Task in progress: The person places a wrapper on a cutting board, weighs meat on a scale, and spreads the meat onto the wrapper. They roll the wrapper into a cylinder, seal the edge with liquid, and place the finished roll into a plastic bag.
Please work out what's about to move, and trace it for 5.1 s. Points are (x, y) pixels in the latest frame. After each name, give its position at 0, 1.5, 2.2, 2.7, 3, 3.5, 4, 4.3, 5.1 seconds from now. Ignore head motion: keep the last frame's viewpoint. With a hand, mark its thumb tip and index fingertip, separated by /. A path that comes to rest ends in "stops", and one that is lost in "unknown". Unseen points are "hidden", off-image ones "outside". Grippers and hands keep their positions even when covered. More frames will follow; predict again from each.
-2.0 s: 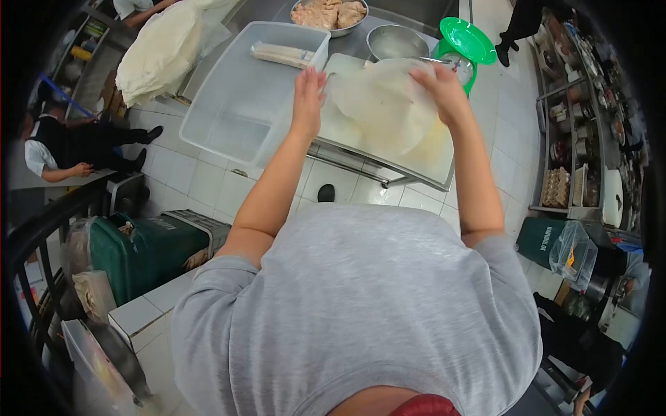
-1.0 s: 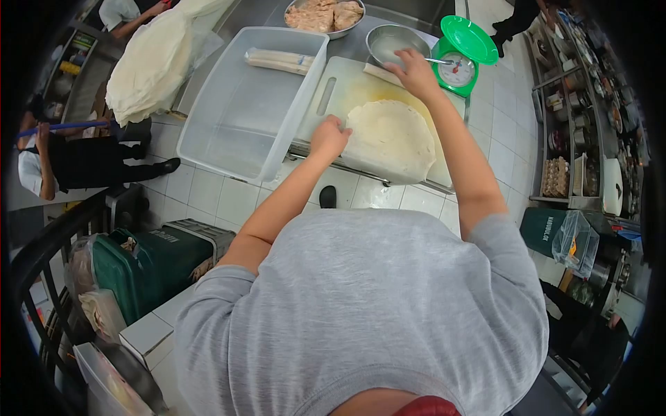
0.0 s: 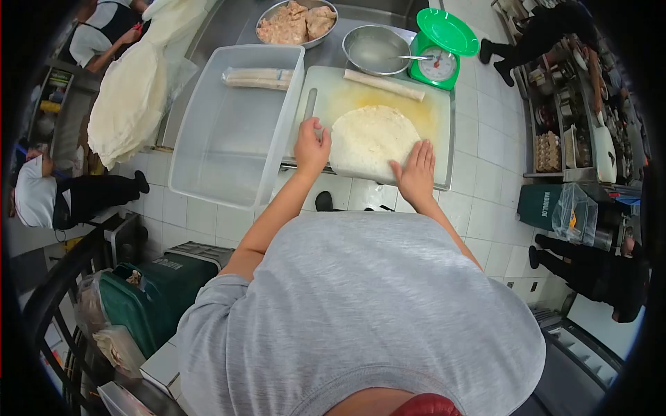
portion of pink minced meat: hidden hidden hidden hidden hidden (286, 1) outside (450, 30) (448, 31)
left hand: (327, 132)/(316, 121) (317, 126)/(307, 119) (328, 135)/(313, 117) (184, 172)/(170, 169) (188, 165)/(173, 162) (189, 166)/(176, 162) (216, 142)/(199, 135) (309, 132)/(297, 115) (332, 128)/(316, 116)
right hand: (392, 157)/(420, 139) (397, 169)/(418, 148) (333, 50)/(344, 33) (285, 5)/outside (276, 15)/(295, 10) outside (418, 0)/outside (442, 30)/(450, 35) (442, 20)/(453, 20)

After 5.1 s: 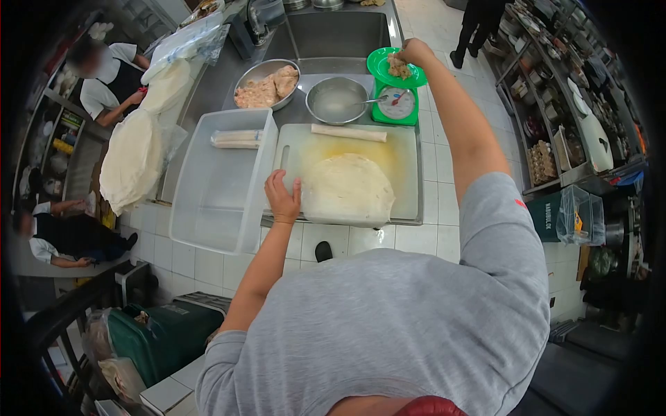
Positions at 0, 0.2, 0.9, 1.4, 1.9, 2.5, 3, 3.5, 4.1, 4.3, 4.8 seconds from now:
portion of pink minced meat: (399, 67) (398, 68) (400, 66) (399, 67) (400, 65) (400, 65) (381, 69) (331, 199) (326, 195) (331, 201) (325, 195)
right hand: (391, 57)/(403, 54) (393, 54)/(402, 54) (402, 40)/(410, 49) (405, 59)/(411, 59) (404, 13)/(403, 21) (343, 48)/(355, 43) (368, 79)/(375, 79) (344, 205)/(341, 188) (333, 197)/(332, 190) (336, 196)/(335, 190) (332, 203)/(331, 192)

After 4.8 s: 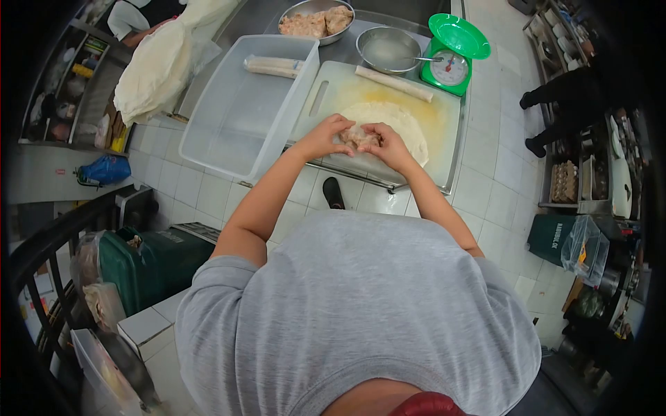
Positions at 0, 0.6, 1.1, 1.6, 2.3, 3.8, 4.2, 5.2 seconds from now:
portion of pink minced meat: (359, 136) (356, 138) (351, 140) (366, 143) (381, 150) (399, 155) (402, 158) (392, 155)
left hand: (351, 147)/(355, 132) (345, 143)/(345, 133) (344, 147)/(349, 133) (362, 151)/(365, 138) (375, 151)/(380, 143) (402, 160)/(404, 152) (410, 166)/(409, 153) (385, 162)/(388, 136)
right hand: (364, 146)/(365, 135) (358, 144)/(359, 133) (353, 147)/(354, 138) (369, 152)/(370, 139) (385, 153)/(385, 143) (413, 165)/(414, 159) (419, 165)/(419, 156) (420, 163)/(425, 157)

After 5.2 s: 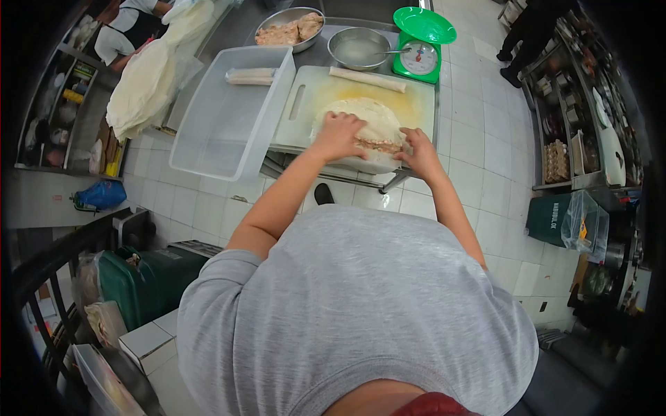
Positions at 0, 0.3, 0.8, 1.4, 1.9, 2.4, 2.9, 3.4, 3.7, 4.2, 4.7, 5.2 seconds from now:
thin round spring roll wrapper: (363, 133) (363, 133) (363, 133) (363, 133) (363, 133) (363, 128) (370, 115) (361, 122) stops
portion of pink minced meat: (369, 145) (352, 140) (340, 138) (360, 144) (349, 139) (375, 140) hidden hidden hidden hidden hidden hidden
left hand: (364, 153)/(364, 127) (322, 142)/(322, 131) (319, 140)/(317, 128) (307, 137)/(312, 129) (323, 164)/(321, 142) (337, 137)/(343, 132) (354, 102)/(349, 99) (358, 142)/(357, 128) (351, 143)/(351, 128) (341, 141)/(338, 128) (352, 147)/(351, 133) (332, 131)/(330, 125)
right hand: (398, 149)/(403, 143) (380, 151)/(381, 144) (344, 144)/(348, 138) (314, 139)/(317, 133) (380, 153)/(379, 137) (381, 166)/(401, 125) (372, 139)/(373, 122) (373, 139)/(375, 133) (379, 143)/(381, 135) (378, 147)/(385, 136) (367, 148)/(372, 137) (378, 136)/(383, 128)

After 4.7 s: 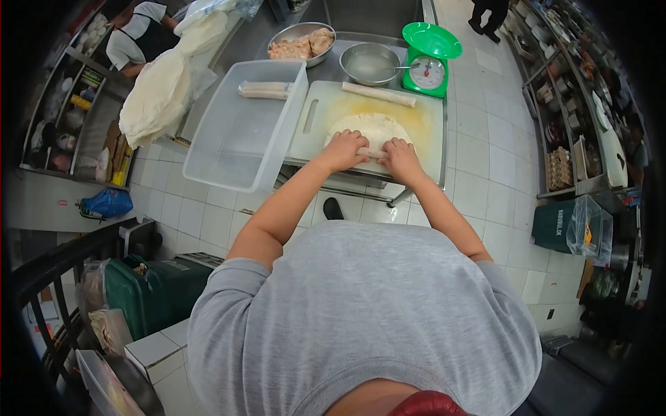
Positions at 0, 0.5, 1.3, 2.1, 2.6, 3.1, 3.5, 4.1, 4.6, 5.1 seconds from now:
thin round spring roll wrapper: (370, 139) (370, 136) (371, 126) (374, 111) (354, 136) (335, 98) (348, 105) (359, 113) (353, 145) (355, 154)
left hand: (366, 161)/(364, 148) (346, 146)/(344, 139) (360, 130)/(358, 120) (347, 96)/(337, 91) (346, 92)/(356, 100) (330, 67)/(335, 80) (361, 78)/(358, 88) (375, 100)/(368, 103) (386, 121)/(377, 126) (383, 136)/(379, 139)
right hand: (380, 162)/(384, 151) (391, 150)/(396, 142) (374, 132)/(376, 120) (371, 119)/(371, 109) (352, 111)/(343, 118) (362, 129)/(366, 111) (366, 127)/(365, 95) (352, 119)/(354, 99) (388, 119)/(366, 110) (391, 121)/(359, 122)

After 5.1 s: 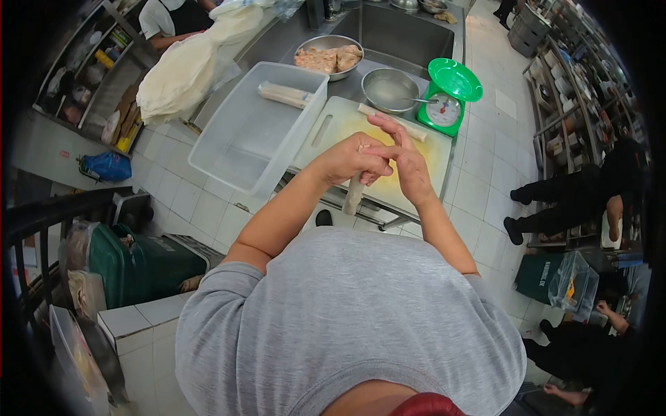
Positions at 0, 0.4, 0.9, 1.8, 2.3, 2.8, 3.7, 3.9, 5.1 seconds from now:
thin round spring roll wrapper: (357, 183) (351, 180) (348, 180) (365, 153) (356, 150) (361, 149) (207, 151) (211, 138) (360, 144)
left hand: (387, 171)/(383, 173) (380, 176)/(372, 176) (378, 180)/(377, 177) (385, 173)/(383, 167) (348, 104)/(343, 126) (260, 141)/(334, 139) (213, 135)/(216, 150) (223, 127)/(229, 134) (390, 117)/(378, 127)
right hand: (397, 160)/(367, 153) (391, 158)/(367, 154) (383, 166)/(357, 158) (387, 171)/(380, 157) (361, 189)/(363, 174) (417, 134)/(414, 125) unknown

